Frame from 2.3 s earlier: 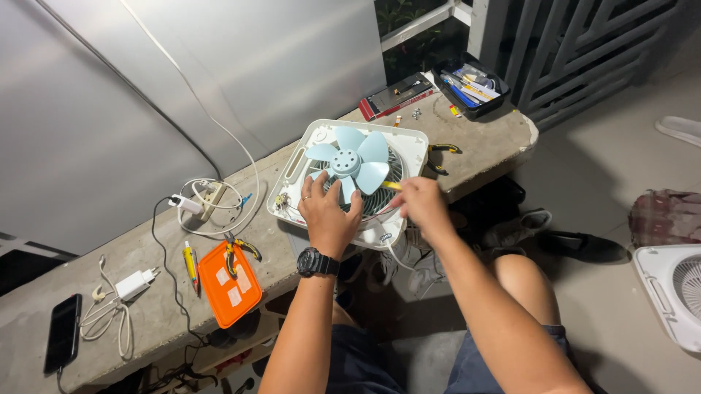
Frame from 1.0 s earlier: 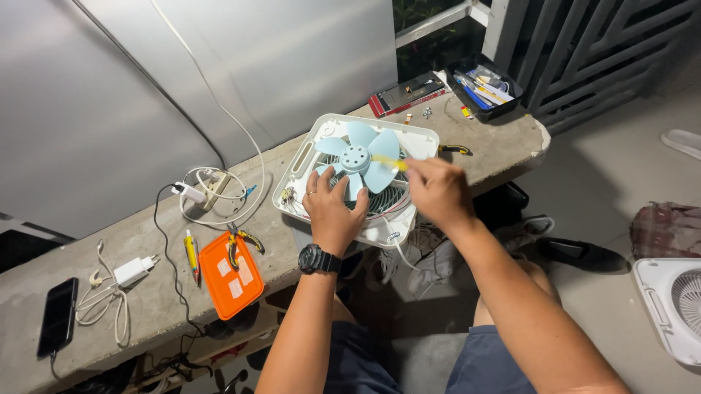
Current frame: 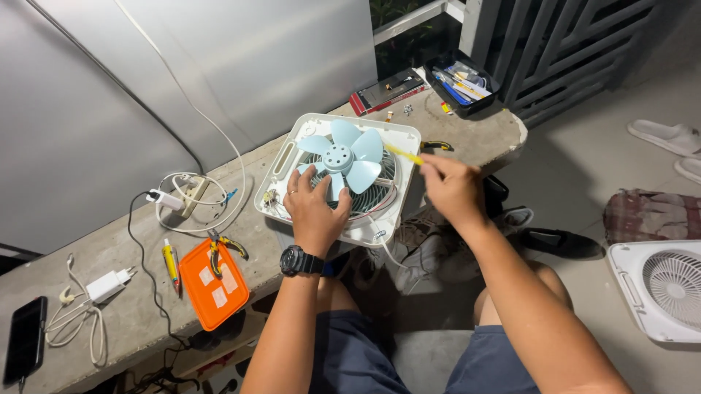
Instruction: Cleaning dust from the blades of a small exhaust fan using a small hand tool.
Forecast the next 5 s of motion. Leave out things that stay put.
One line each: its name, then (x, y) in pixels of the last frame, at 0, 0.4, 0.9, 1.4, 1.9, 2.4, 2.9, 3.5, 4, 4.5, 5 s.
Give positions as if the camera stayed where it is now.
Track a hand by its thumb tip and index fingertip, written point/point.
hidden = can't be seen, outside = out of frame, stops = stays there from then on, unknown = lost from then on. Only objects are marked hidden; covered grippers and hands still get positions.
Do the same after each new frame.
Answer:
yellow toothbrush: (410, 156) (375, 162) (407, 179) (397, 188) (402, 176) (389, 177) (380, 189) (396, 168) (397, 188) (429, 151) (371, 189)
right hand: (426, 166)/(417, 160) (390, 168)/(382, 163) (424, 184)/(418, 187) (423, 178)/(411, 178) (421, 178)/(411, 176) (402, 178)/(393, 174) (392, 181)/(385, 184) (412, 173)/(403, 168) (413, 188)/(403, 186) (449, 161)/(438, 153) (382, 194)/(374, 186)

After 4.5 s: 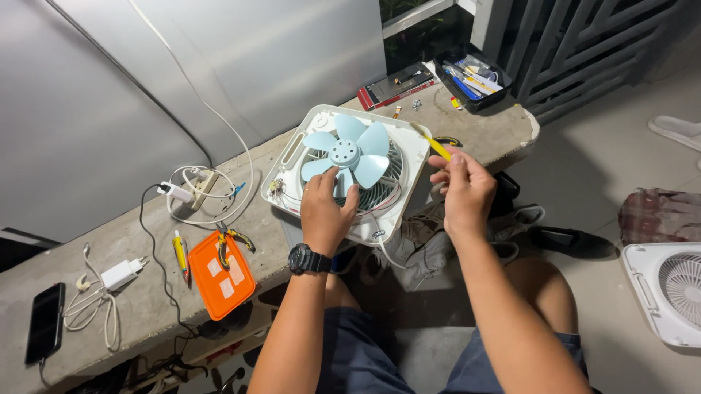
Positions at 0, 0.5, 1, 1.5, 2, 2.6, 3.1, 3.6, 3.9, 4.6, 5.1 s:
yellow toothbrush: (437, 147) (378, 184) (393, 152) (392, 164) (377, 170) (380, 177) (388, 192) (422, 161) (423, 160) (406, 188) (407, 171)
left hand: (354, 186)/(337, 168) (357, 185)/(339, 167) (350, 188)/(335, 168) (351, 185)/(327, 170) (364, 189)/(342, 164) (338, 187)/(331, 168) (350, 187)/(334, 169) (349, 186)/(333, 168) (352, 185)/(336, 167) (370, 188)/(354, 176) (352, 189)/(340, 179)
right hand: (457, 157)/(447, 149) (389, 190)/(381, 182) (410, 157)/(404, 151) (407, 168)/(399, 163) (394, 166)/(386, 163) (393, 177)/(388, 171) (395, 189)/(387, 187) (436, 166)/(430, 163) (440, 168)/(431, 162) (422, 186)/(414, 184) (424, 182)/(418, 174)

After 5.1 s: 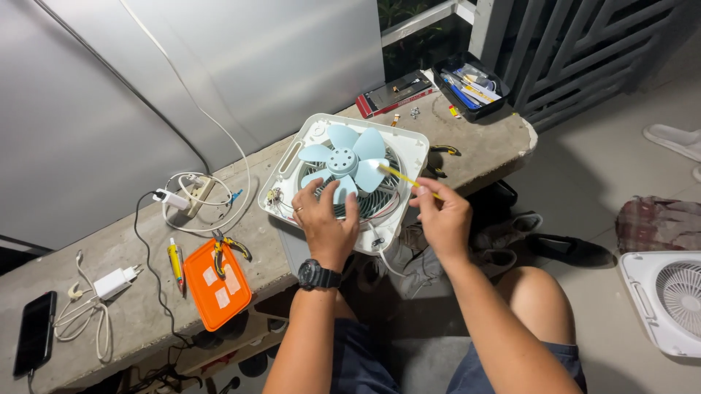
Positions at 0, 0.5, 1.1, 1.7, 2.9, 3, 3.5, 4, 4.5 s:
yellow toothbrush: (405, 178) (382, 168) (422, 166) (401, 175) (415, 179) (391, 191) (439, 157) (381, 189) (439, 154)
left hand: (350, 196)/(339, 186) (347, 194)/(336, 178) (350, 194)/(332, 176) (354, 193)/(333, 178) (355, 193)/(337, 176) (358, 192)/(339, 175) (357, 193)/(338, 177) (357, 192)/(339, 175) (321, 194)/(310, 178)
right hand: (423, 189)/(417, 181) (406, 169)/(394, 165) (440, 171)/(433, 167) (417, 178)/(411, 172) (434, 180)/(423, 177) (406, 191)/(397, 188) (457, 166)/(447, 156) (412, 205)/(390, 193) (459, 172)/(450, 158)

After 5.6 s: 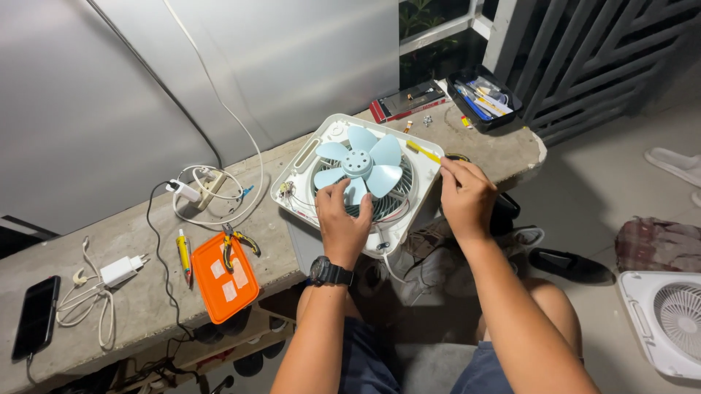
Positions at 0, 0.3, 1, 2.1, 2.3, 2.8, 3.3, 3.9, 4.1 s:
yellow toothbrush: (427, 153) (421, 148) (417, 170) (408, 181) (405, 196) (411, 189) (435, 195) (450, 171) (436, 175)
right hand: (447, 168)/(441, 158) (441, 161)/(432, 153) (438, 182)/(429, 179) (416, 179)/(409, 177) (419, 194)/(413, 192) (427, 200)/(419, 193) (447, 199)/(442, 194) (459, 179)/(454, 172) (449, 185)/(449, 175)

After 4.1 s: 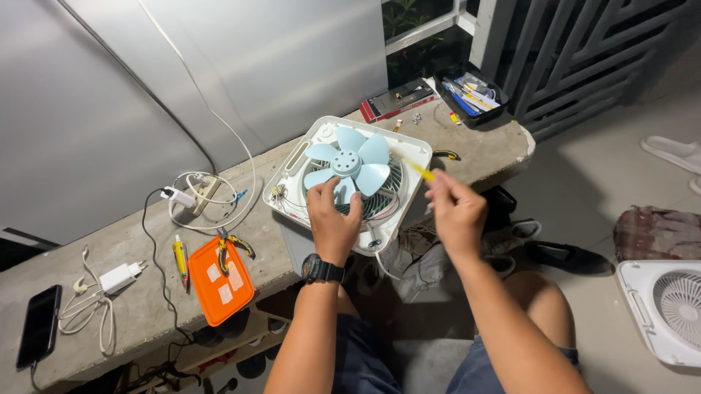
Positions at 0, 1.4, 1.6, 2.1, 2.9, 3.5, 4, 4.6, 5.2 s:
yellow toothbrush: (423, 172) (393, 202) (421, 188) (399, 189) (437, 174) (439, 168) (421, 175) (369, 185) (388, 168)
left hand: (355, 195)/(339, 179) (352, 199)/(339, 185) (348, 199)/(334, 184) (349, 200)/(336, 183) (351, 200)/(336, 184) (340, 197)/(328, 182) (377, 195)/(329, 172) (357, 198)/(333, 176) (352, 204)/(332, 179)
right hand: (435, 181)/(435, 172) (405, 208)/(402, 201) (432, 192)/(431, 187) (408, 194)/(408, 187) (453, 185)/(451, 180) (456, 178)/(453, 175) (445, 177)/(446, 176) (384, 188)/(378, 184) (417, 167)/(403, 166)

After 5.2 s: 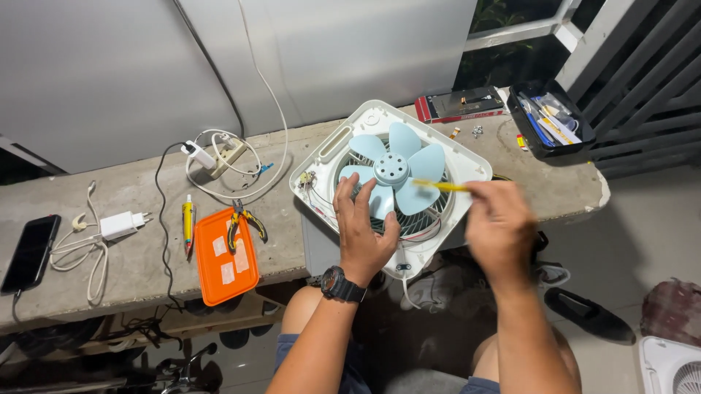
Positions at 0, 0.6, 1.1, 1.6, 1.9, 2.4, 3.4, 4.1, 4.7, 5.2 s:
yellow toothbrush: (445, 186) (460, 169) (424, 210) (470, 185) (485, 189) (452, 214) (456, 203) (471, 193) (449, 225) (445, 219)
right hand: (479, 194)/(464, 190) (493, 184)/(482, 180) (444, 216)/(444, 212) (495, 200)/(493, 197) (510, 205)/(510, 202) (482, 215)/(478, 216) (474, 216)/(467, 211) (488, 209)/(477, 206) (466, 226)/(455, 242) (465, 227)/(450, 232)

